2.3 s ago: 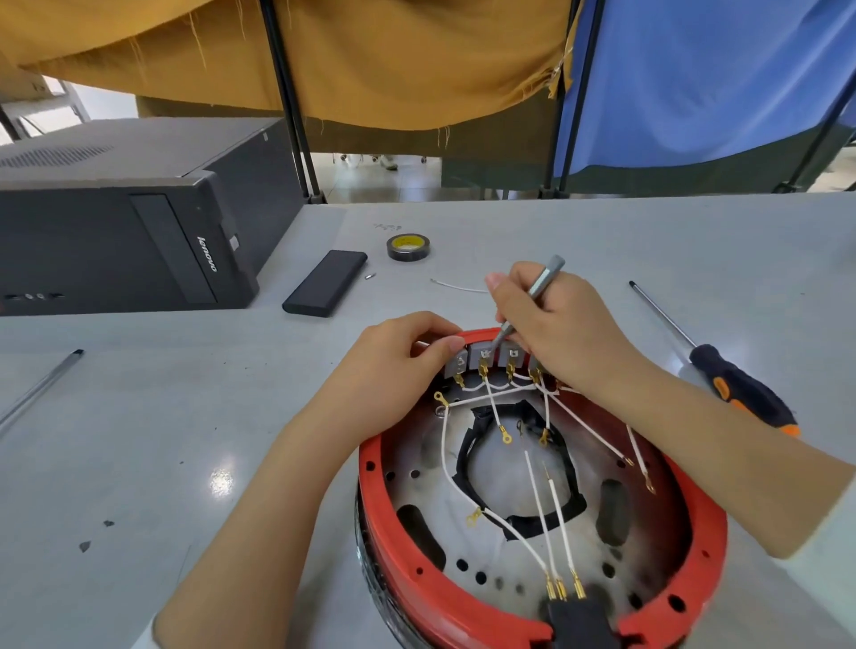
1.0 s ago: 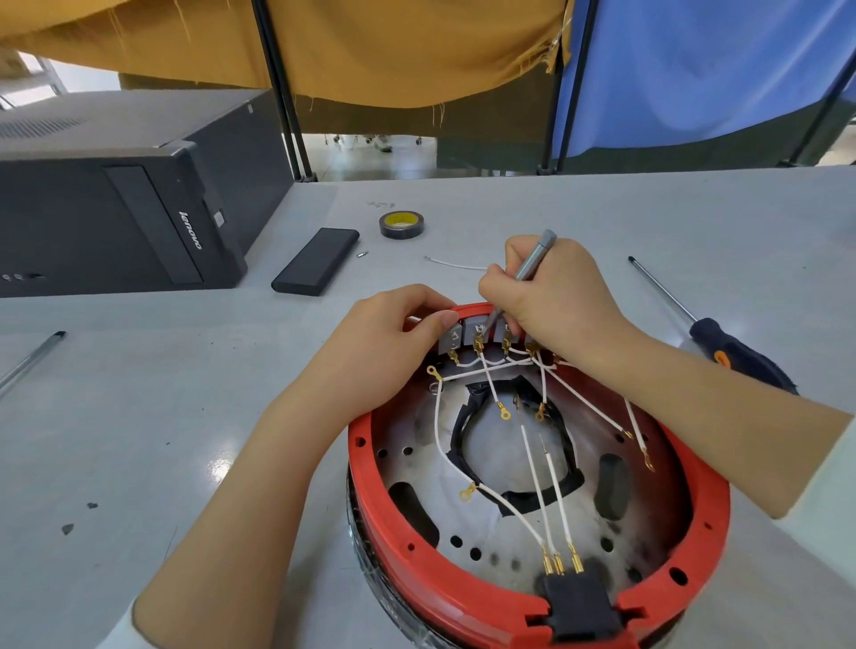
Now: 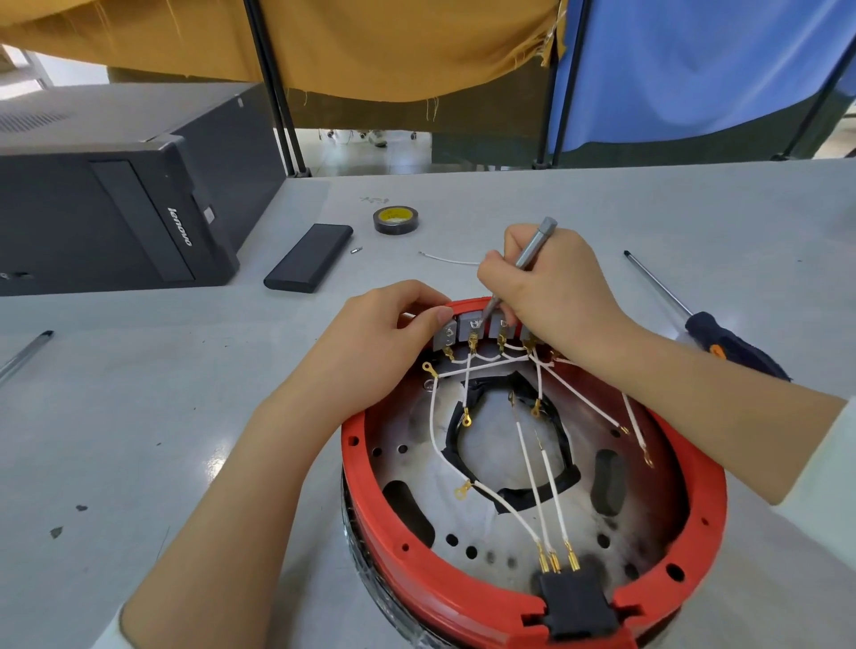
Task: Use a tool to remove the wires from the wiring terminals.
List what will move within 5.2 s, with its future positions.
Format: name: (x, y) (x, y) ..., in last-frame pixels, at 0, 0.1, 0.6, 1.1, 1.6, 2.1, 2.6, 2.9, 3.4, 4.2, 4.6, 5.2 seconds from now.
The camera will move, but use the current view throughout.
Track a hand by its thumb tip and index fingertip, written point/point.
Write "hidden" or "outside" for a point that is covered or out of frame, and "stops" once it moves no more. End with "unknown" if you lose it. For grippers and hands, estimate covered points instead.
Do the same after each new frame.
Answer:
slim gray precision screwdriver: (522, 265) (516, 268) (515, 269) (562, 288) (500, 364) (519, 347) (576, 212) (526, 232) (511, 249) (533, 251) (548, 267) (572, 246)
round red cooker base: (532, 471) (532, 471) (533, 472) (535, 479) (531, 479) (535, 476) (537, 464) (542, 450) (545, 449) (492, 459) (509, 469) (511, 469)
short white wire with brass terminals: (468, 381) (467, 381) (496, 418) (496, 418) (499, 424) (483, 393) (485, 253) (470, 268) (475, 273) stops
left hand: (449, 303)/(460, 307) (449, 303)/(459, 305) (449, 302)/(459, 304) (454, 305)/(464, 309) (454, 304)/(466, 310) (454, 305)/(464, 309) (453, 305)/(464, 309) (450, 304)/(464, 309) (450, 304)/(463, 308) (420, 304)/(436, 305) (484, 317)/(466, 314) (503, 345)/(478, 317)
right hand: (485, 256)/(517, 281) (481, 257)/(514, 282) (481, 266)/(507, 290) (484, 286)/(462, 309) (468, 370)/(489, 359) (478, 388)/(485, 362) (509, 244)/(532, 220) (495, 260)/(509, 241) (495, 265)/(501, 252) (486, 196)/(454, 281) (508, 216)/(522, 276) (526, 204)/(524, 247)

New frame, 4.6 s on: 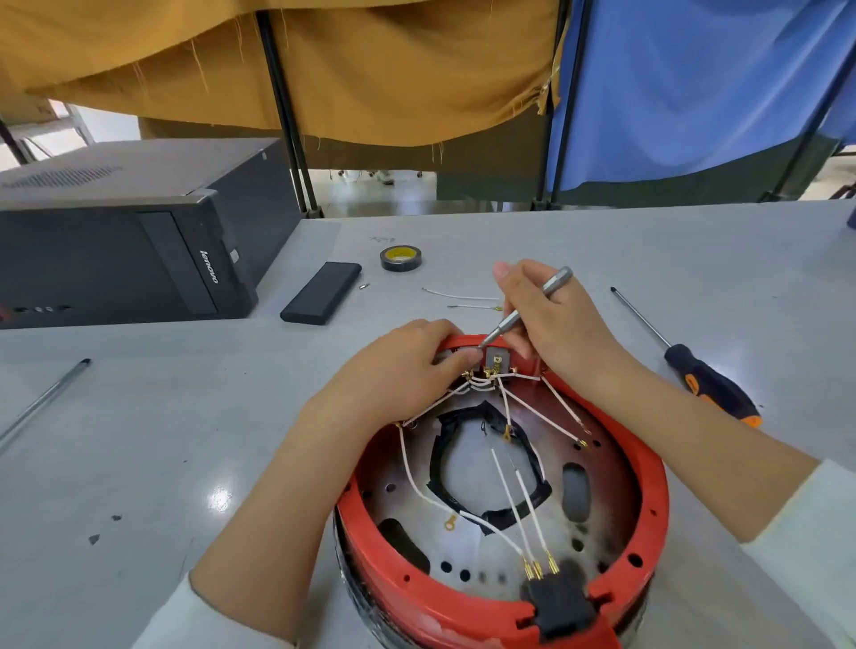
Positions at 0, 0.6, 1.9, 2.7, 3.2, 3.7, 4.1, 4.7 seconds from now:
slim gray precision screwdriver: (530, 305) (547, 289) (542, 430) (560, 421) (563, 442) (532, 315) (505, 310) (514, 315)
round red cooker base: (500, 487) (501, 486) (497, 493) (503, 501) (504, 502) (507, 504) (509, 493) (505, 495)
left hand: (476, 348)/(462, 346) (492, 373)/(472, 348) (462, 340)/(469, 340) (497, 412)/(478, 345) (503, 407)/(482, 344) (472, 358)/(475, 346) (451, 328)/(462, 337) (447, 330)/(464, 337)
right hand: (495, 262)/(508, 313) (507, 255)/(508, 289) (525, 427)/(521, 395) (531, 433)/(522, 413) (521, 456)/(538, 443) (499, 287)/(515, 323) (460, 314)/(494, 320) (460, 297)/(509, 319)

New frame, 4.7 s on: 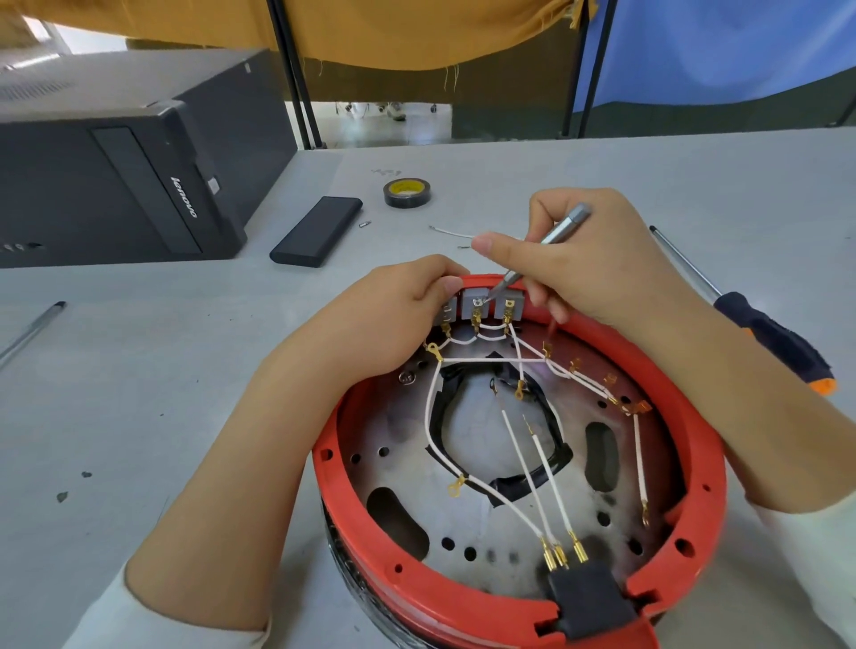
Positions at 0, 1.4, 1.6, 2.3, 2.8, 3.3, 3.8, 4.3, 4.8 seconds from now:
slim gray precision screwdriver: (539, 250) (525, 246) (522, 247) (522, 247) (577, 258) (565, 265) (562, 260) (556, 255) (555, 257)
right hand: (472, 227)/(533, 257) (482, 244)/(523, 258) (489, 245)/(524, 253) (487, 225)/(528, 255) (509, 247)/(560, 273) (514, 264)/(550, 279) (525, 251)/(556, 272) (520, 258)/(542, 271) (522, 251)/(553, 271)

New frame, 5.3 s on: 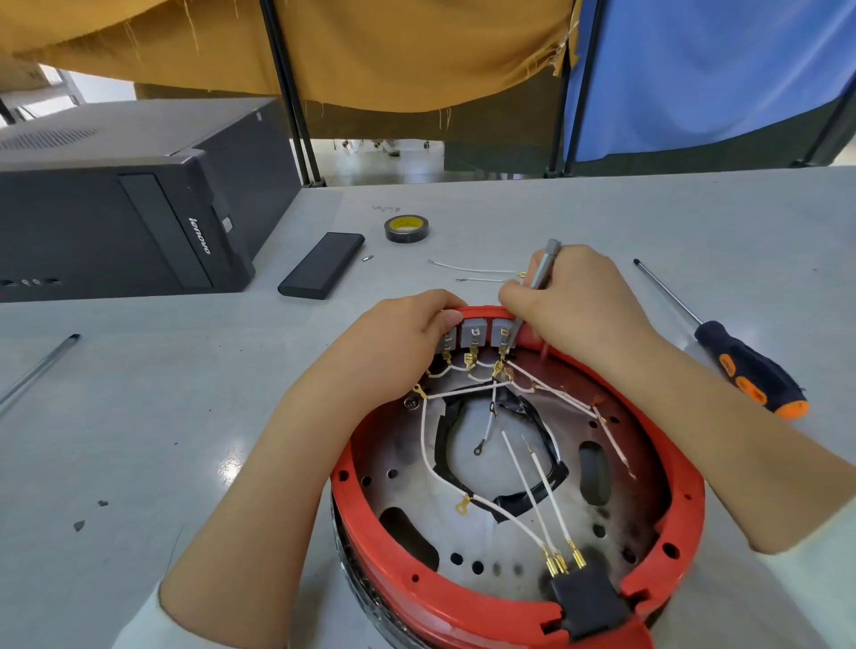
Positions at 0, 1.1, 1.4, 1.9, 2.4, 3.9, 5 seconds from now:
slim gray precision screwdriver: (532, 288) (510, 345) (530, 329) (583, 234) (543, 259) (514, 290) (494, 296)
round red cooker base: (516, 474) (520, 477) (519, 476) (514, 466) (527, 458) (531, 476) (535, 481)
short white wire with brass terminals: (492, 408) (483, 413) (479, 381) (507, 263) (491, 278) stops
left hand: (454, 304)/(470, 309) (454, 303)/(467, 307) (455, 304)/(467, 308) (454, 303)/(469, 307) (452, 305)/(469, 303) (447, 285)/(423, 327) (451, 294)/(439, 331)
right hand: (511, 282)/(543, 304) (508, 368)/(491, 347) (504, 355)/(505, 339) (534, 258)/(553, 238) (511, 273)/(526, 263) (477, 284)/(515, 295) (466, 285)/(503, 299)

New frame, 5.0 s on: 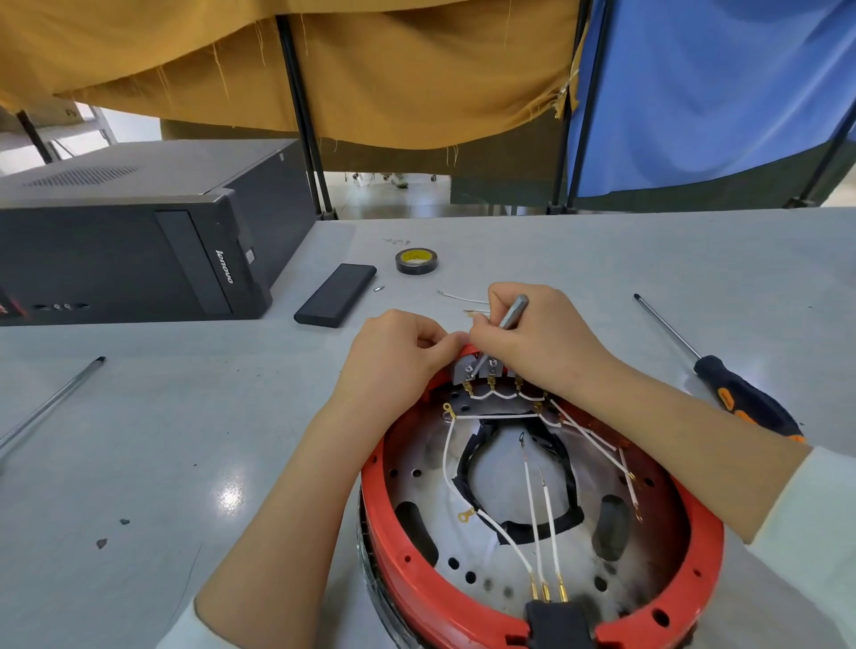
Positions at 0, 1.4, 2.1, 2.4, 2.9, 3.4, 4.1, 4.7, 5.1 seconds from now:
slim gray precision screwdriver: (502, 329) (543, 343) (527, 323) (532, 329) (525, 323) (531, 323) (556, 340) (554, 337) (551, 326)
left hand: (461, 326)/(449, 361) (464, 330)/(482, 336) (463, 330)/(478, 339) (463, 330)/(478, 337) (464, 330)/(477, 341) (462, 331)/(479, 342) (466, 343)/(488, 329) stops
right hand: (474, 318)/(510, 332) (509, 333)/(548, 347) (500, 319)/(532, 325) (506, 311)/(541, 330) (503, 319)/(529, 326) (506, 307)/(539, 327) (523, 319)/(555, 341) (530, 321)/(566, 341) (532, 321)/(559, 332)

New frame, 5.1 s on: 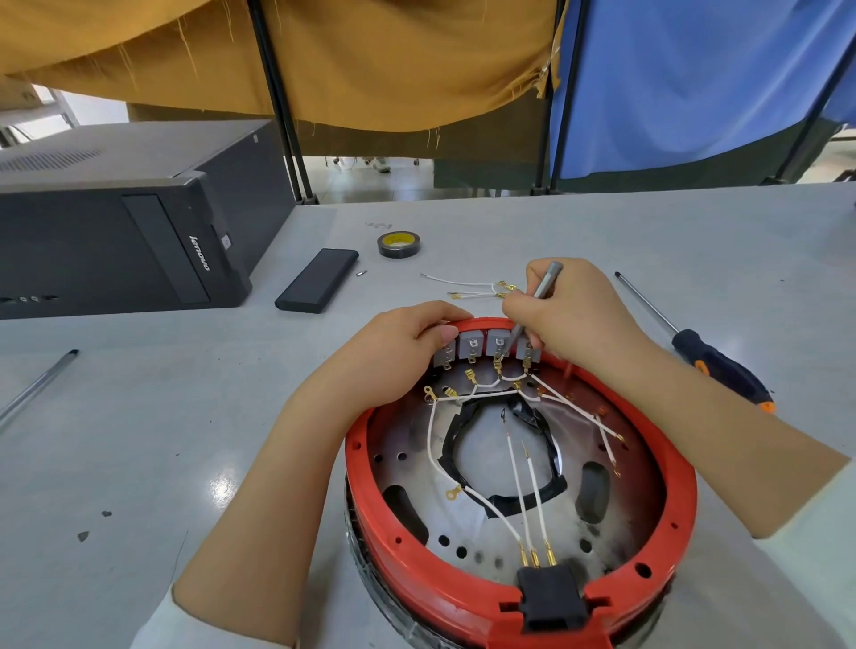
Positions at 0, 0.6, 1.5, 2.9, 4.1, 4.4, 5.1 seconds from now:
slim gray precision screwdriver: (532, 304) (523, 313) (536, 309) (550, 314) (570, 324) (562, 317) (554, 313)
left hand: (449, 323)/(472, 314) (449, 322)/(469, 312) (493, 315)/(502, 317) (485, 312)/(498, 314) stops
right hand: (514, 300)/(541, 309) (507, 306)/(531, 314) (513, 290)/(559, 301) (535, 303)/(566, 323) (529, 309)/(566, 337) (540, 308)/(564, 325) (542, 306)/(559, 314)

